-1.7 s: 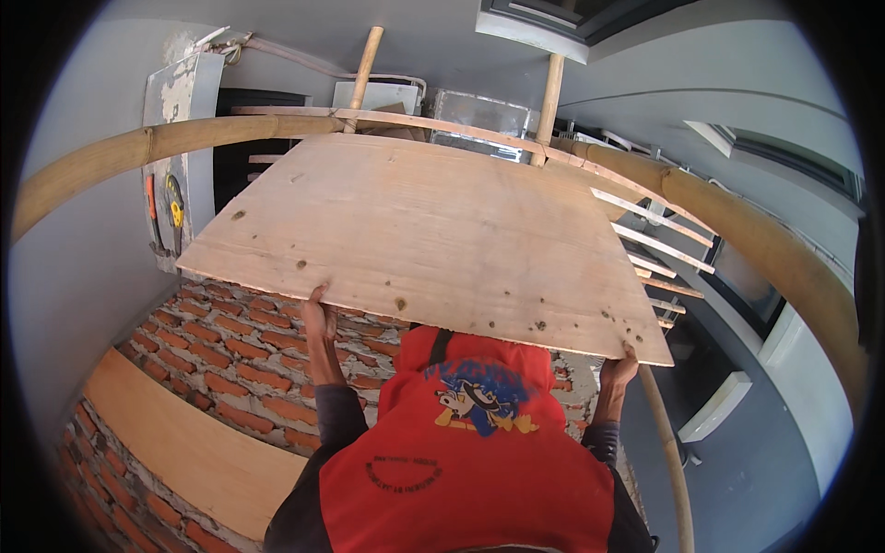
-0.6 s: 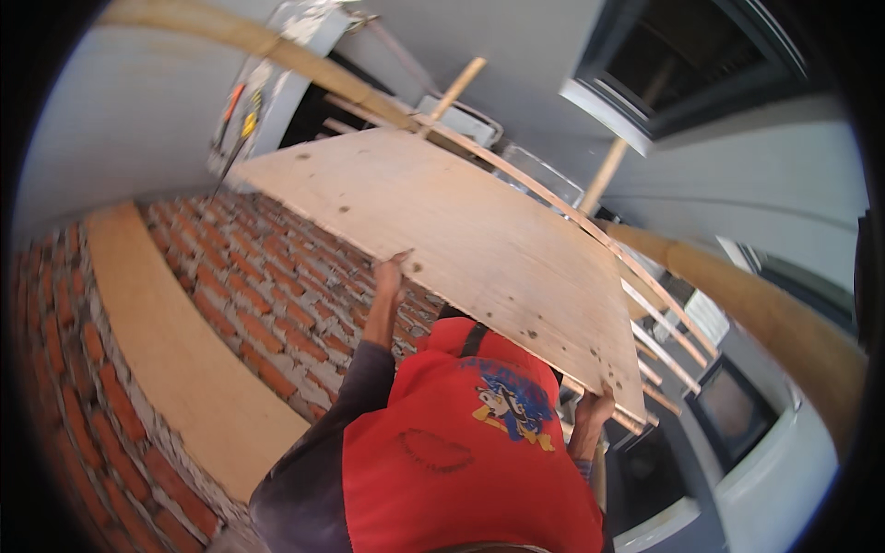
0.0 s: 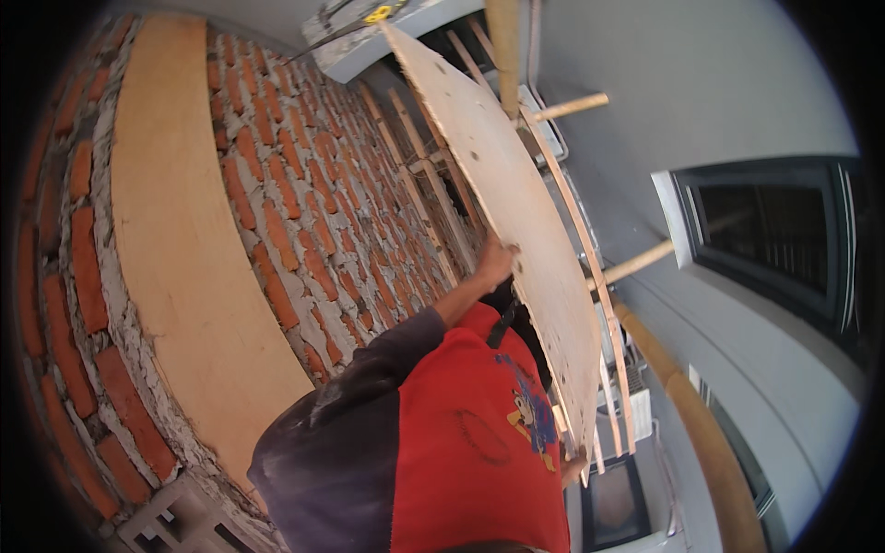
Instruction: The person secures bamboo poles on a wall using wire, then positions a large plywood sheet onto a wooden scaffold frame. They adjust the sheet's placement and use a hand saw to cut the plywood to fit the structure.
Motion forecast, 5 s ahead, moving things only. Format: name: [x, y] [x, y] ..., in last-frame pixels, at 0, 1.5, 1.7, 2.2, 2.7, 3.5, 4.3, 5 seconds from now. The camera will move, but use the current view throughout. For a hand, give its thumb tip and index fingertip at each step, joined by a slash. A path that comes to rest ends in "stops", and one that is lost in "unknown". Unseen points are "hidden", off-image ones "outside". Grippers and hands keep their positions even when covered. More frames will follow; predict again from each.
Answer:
large plywood sheet: [528, 221] [525, 228] [521, 232] [523, 242] [526, 238] [541, 236] [575, 286] [564, 285]
left hand: [515, 250]/[500, 222] [500, 266]/[490, 246] [501, 266]/[490, 246] [492, 265]/[482, 259] [479, 258]/[470, 253] [492, 232]/[491, 244] [504, 227]/[506, 226] [487, 224]/[490, 225]
right hand: [572, 444]/[582, 450] [551, 386]/[563, 367] [550, 385]/[562, 368] [551, 390]/[559, 369] [551, 384]/[560, 368] [557, 377]/[568, 367] [558, 391]/[577, 377] [574, 400]/[572, 394]

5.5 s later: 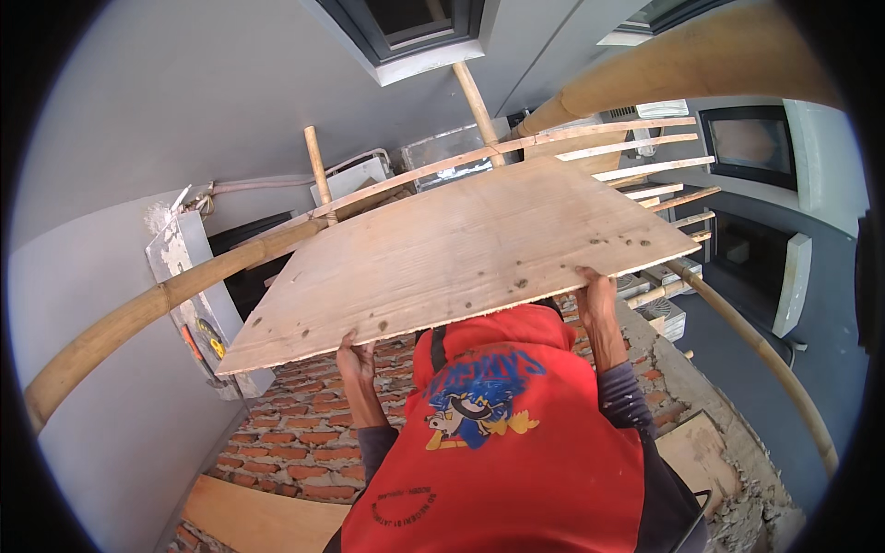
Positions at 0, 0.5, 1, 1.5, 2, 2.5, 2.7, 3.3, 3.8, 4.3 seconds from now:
large plywood sheet: [445, 243] [441, 252] [447, 247] [446, 249] [443, 247] [450, 245] [432, 251] [403, 271] [411, 264] [416, 261]
right hand: [580, 268]/[586, 253] [585, 274]/[589, 262] [584, 270]/[591, 257] [588, 263]/[590, 254] [584, 264]/[587, 255] [585, 261]/[586, 252] [585, 260]/[589, 246] [586, 259]/[588, 245] [590, 254]/[589, 241] [589, 251]/[586, 242]

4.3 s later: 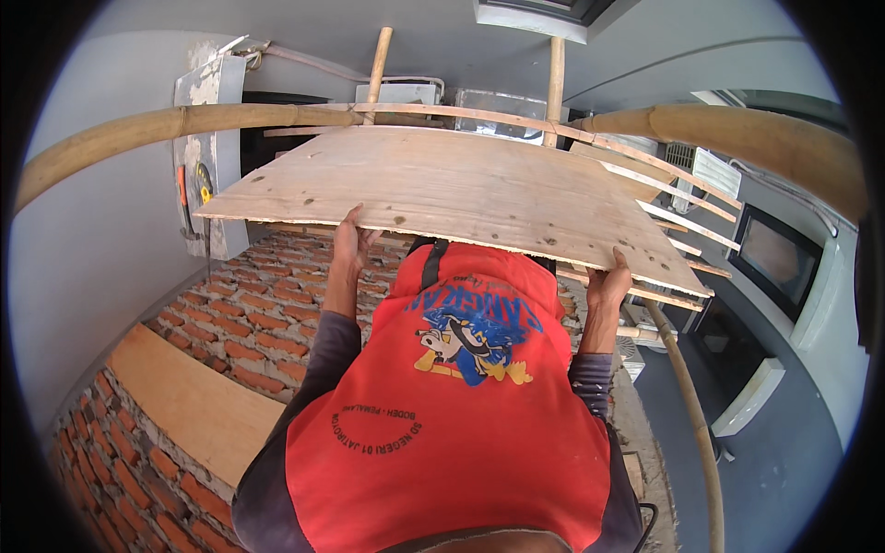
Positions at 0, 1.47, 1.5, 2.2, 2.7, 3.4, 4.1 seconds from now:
large plywood sheet: [454, 180] [419, 184] [419, 185] [416, 192] [416, 200] [437, 194] [430, 194]
left hand: [356, 209]/[365, 202] [379, 195]/[387, 186] [380, 196]/[387, 187] [377, 231]/[385, 226] [374, 245]/[382, 242] [359, 257]/[366, 252] [356, 253]/[364, 247]
right hand: [615, 249]/[614, 242] [640, 248]/[633, 239] [640, 247]/[632, 239] [612, 283]/[602, 273] [598, 290]/[593, 277] [582, 301]/[584, 283] [582, 301]/[583, 285]

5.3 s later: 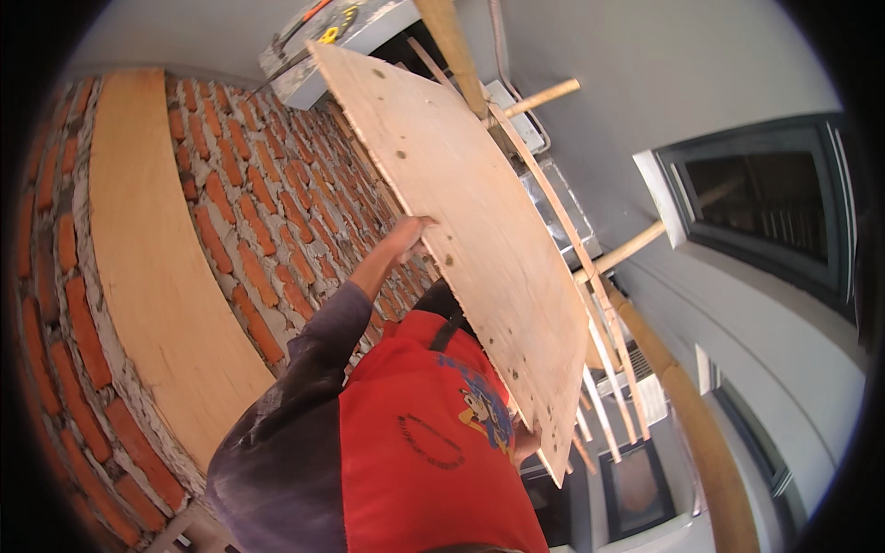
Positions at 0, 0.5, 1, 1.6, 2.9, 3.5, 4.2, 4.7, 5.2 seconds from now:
large plywood sheet: [485, 231] [478, 175] [470, 174] [475, 184] [486, 223] [498, 248] [490, 219] [470, 185] [482, 203]
left hand: [435, 220]/[438, 221] [487, 185]/[482, 188] [486, 195]/[465, 188] [502, 208]/[467, 186] [453, 221]/[451, 221] [444, 214]/[445, 216] [447, 236]/[450, 246] [335, 49]/[337, 44] [350, 71]/[338, 62]
right hand: [538, 420]/[543, 405] [594, 409]/[586, 396] [610, 402]/[603, 391] [611, 407]/[604, 395] [562, 416]/[557, 402] [553, 416]/[555, 403] [565, 419]/[570, 410] [562, 420]/[559, 416] [522, 373]/[528, 376]

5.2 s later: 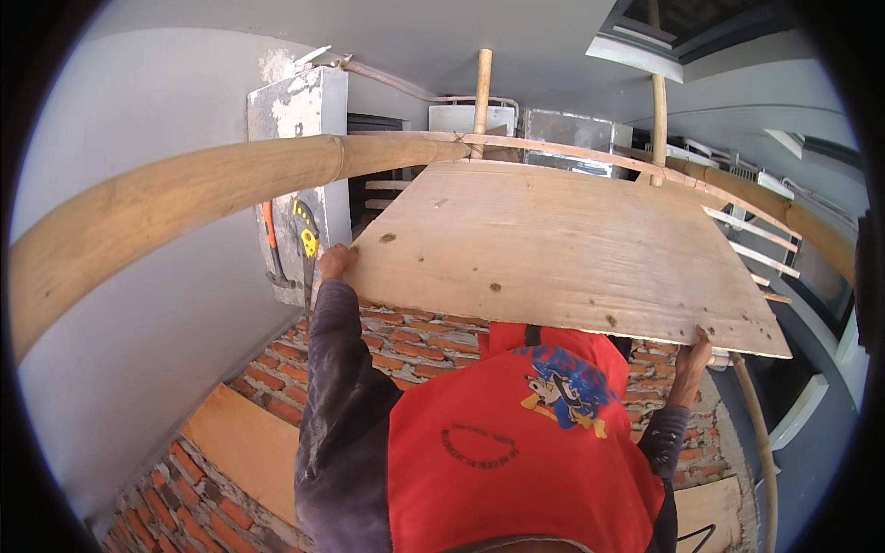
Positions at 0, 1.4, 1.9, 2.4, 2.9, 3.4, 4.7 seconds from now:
large plywood sheet: [570, 245] [646, 273] [667, 255] [664, 252] [671, 259] [656, 259] [642, 264]
left hand: [359, 248]/[341, 250] [462, 266]/[433, 282] [506, 242]/[472, 257] [525, 243]/[492, 252] [526, 259]/[497, 270] [515, 266]/[483, 273] [528, 293]/[512, 303]
right hand: [700, 325]/[704, 318] [752, 376]/[755, 368] [751, 364]/[751, 358] [737, 364]/[736, 359] [758, 360]/[760, 354] [731, 368]/[729, 363] [641, 351]/[646, 354]

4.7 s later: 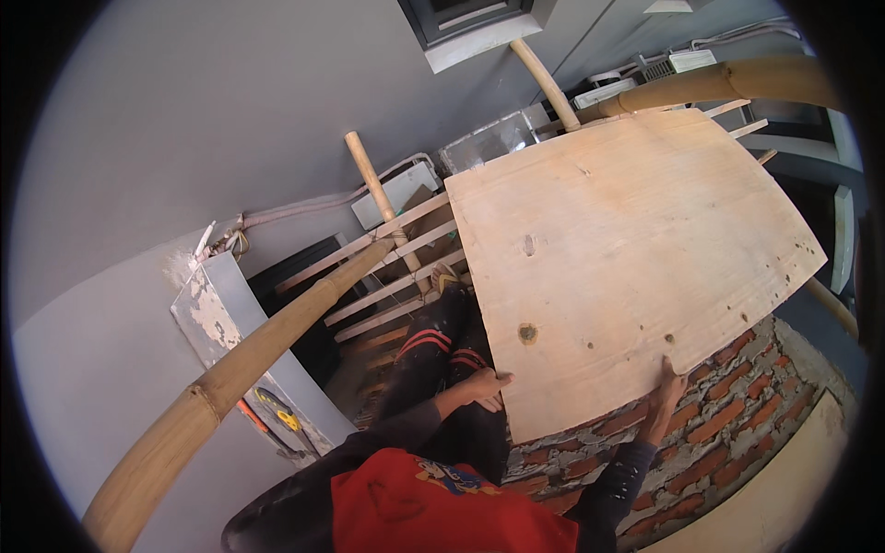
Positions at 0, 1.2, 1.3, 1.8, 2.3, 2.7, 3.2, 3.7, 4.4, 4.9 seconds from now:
large plywood sheet: [622, 256] [612, 242] [613, 244] [615, 245] [616, 242] [617, 240] [602, 255] stops
hand saw with yellow and black handle: [297, 430] [297, 430] [297, 430] [297, 430] [297, 430] [297, 430] [297, 430] [297, 430] [299, 410] [296, 450]
left hand: [511, 369]/[503, 384] [489, 285]/[471, 282] [484, 281]/[467, 278] [452, 310]/[442, 302] [404, 324]/[397, 319] [389, 356]/[384, 354] [367, 406]/[369, 404] [301, 424]/[304, 421] [297, 399]/[283, 402] [270, 424]/[271, 414]
right hand: [669, 357]/[678, 352] [636, 374]/[638, 371] [635, 374]/[636, 370] [638, 367]/[637, 367] [639, 367]/[638, 372] [636, 364]/[642, 369] [546, 329]/[560, 310] [565, 304]/[574, 286] [557, 418]/[568, 402] [539, 393]/[547, 371]

